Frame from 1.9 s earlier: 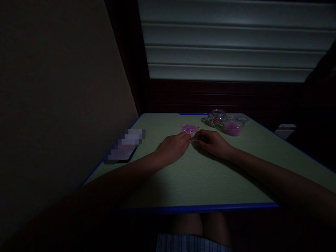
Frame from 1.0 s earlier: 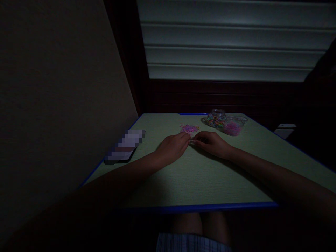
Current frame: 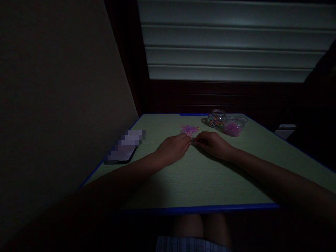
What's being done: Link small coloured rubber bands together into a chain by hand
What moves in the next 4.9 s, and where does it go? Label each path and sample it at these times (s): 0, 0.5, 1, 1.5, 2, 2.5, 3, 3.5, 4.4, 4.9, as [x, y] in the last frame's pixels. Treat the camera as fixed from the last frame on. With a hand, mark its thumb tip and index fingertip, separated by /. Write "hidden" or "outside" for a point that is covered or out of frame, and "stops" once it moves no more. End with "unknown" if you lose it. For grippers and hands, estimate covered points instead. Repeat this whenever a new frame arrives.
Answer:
right hand: [196, 144]/[195, 145] [197, 144]/[195, 146] [220, 121]/[219, 123] [257, 118]/[255, 119] [253, 120]/[253, 121] [251, 117]/[250, 120] [243, 118]/[244, 119] [222, 119]/[221, 117] [195, 139]/[196, 141] [195, 139]/[196, 141]

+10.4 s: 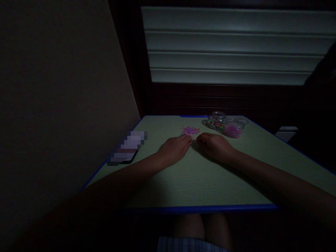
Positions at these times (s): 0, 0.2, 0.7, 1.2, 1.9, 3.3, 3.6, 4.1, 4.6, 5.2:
right hand: [200, 143]/[198, 144] [200, 143]/[198, 144] [200, 143]/[198, 143] [200, 144]/[198, 144] [201, 144]/[198, 144] [200, 143]/[196, 143] [200, 143]/[198, 144] [201, 142]/[198, 143] [205, 138]/[203, 140] [232, 119]/[232, 122]

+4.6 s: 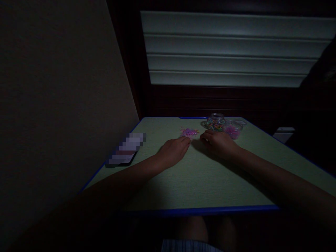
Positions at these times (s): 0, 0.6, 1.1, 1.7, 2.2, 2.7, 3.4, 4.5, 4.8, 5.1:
right hand: [203, 140]/[202, 141] [230, 121]/[230, 123] [241, 123]/[240, 125] [234, 122]/[233, 125] [200, 138]/[198, 138] [195, 141]/[194, 141] [200, 138]/[199, 140] [198, 142]/[196, 144] stops

